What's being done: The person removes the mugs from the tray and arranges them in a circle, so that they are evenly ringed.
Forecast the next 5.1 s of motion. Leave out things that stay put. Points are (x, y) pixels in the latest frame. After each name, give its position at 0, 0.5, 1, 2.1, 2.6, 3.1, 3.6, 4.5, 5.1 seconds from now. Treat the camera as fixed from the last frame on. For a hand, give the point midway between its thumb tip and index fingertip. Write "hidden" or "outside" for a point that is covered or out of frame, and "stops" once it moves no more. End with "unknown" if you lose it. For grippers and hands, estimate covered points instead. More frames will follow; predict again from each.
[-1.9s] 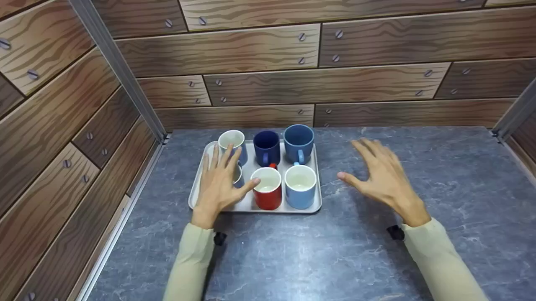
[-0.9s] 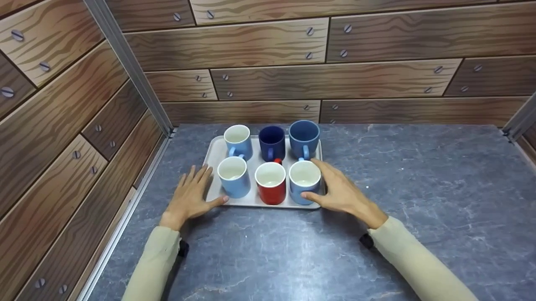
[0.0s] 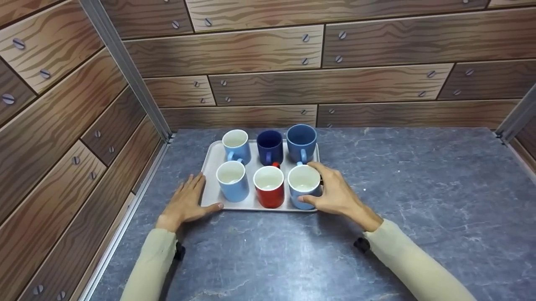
light blue mug with white interior: (304, 186) (312, 177) (334, 162) (389, 145) (393, 154) (394, 160) stops
right hand: (309, 185) (317, 176) (339, 161) (394, 142) (398, 152) (399, 157) (401, 157) (356, 150) (307, 169)

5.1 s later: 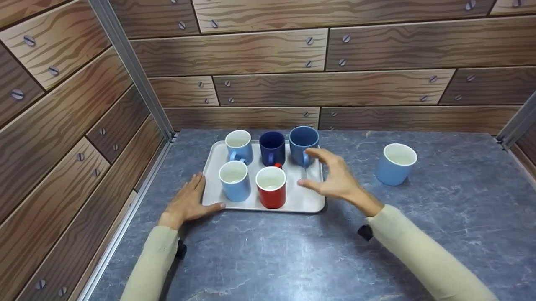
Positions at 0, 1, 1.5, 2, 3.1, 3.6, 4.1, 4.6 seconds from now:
red mug with white interior: (271, 187) (271, 187) (276, 180) (300, 179) (391, 190) (427, 188) (432, 181) (428, 181)
right hand: (309, 170) (278, 185) (282, 179) (306, 177) (398, 188) (433, 186) (437, 179) (434, 178)

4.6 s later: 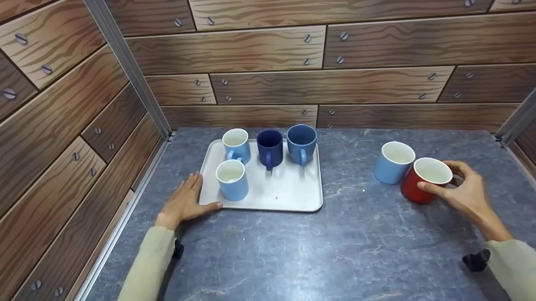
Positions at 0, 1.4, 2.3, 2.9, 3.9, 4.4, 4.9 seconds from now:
light blue mug with white interior: (232, 180) (232, 180) (232, 180) (232, 180) (232, 180) (233, 181) (255, 187)
right hand: (432, 177) (436, 170) (320, 164) (260, 173) (239, 180) (240, 182) (260, 189)

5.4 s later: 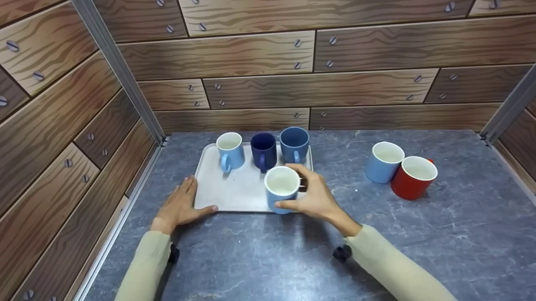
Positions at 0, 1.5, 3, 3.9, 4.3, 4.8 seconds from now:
light blue mug with white interior: (282, 189) (375, 206) (411, 202) stops
right hand: (287, 189) (378, 204) (416, 200) (433, 187) (404, 171) (350, 165)

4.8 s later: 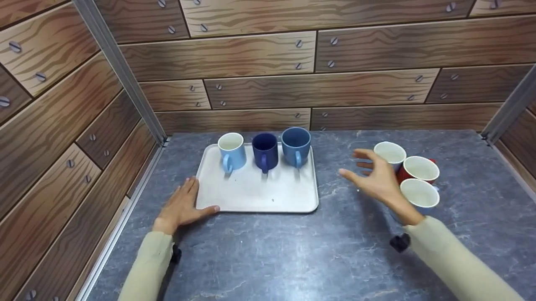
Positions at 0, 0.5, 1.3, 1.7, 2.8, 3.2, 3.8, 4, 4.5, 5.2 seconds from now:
wide steel-blue mug: (296, 146) (296, 146) (296, 146) (293, 147) (316, 151) (339, 157) (353, 162) (355, 161) stops
right hand: (352, 165) (317, 162) (303, 162) (309, 160) (333, 166) (351, 174) (363, 180) (364, 179) (365, 181) (373, 181)

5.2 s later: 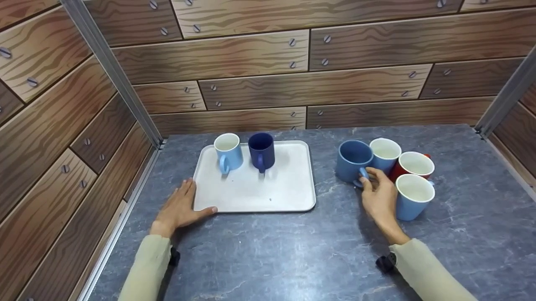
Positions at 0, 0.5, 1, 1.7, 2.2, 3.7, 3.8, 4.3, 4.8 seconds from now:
dark navy mug: (261, 150) (261, 150) (261, 150) (261, 150) (261, 150) (269, 157) (272, 158) (298, 166) (329, 180)
right hand: (369, 177) (377, 177) (372, 172) (304, 161) (278, 165) (283, 170) (288, 171) (323, 182) (357, 196)

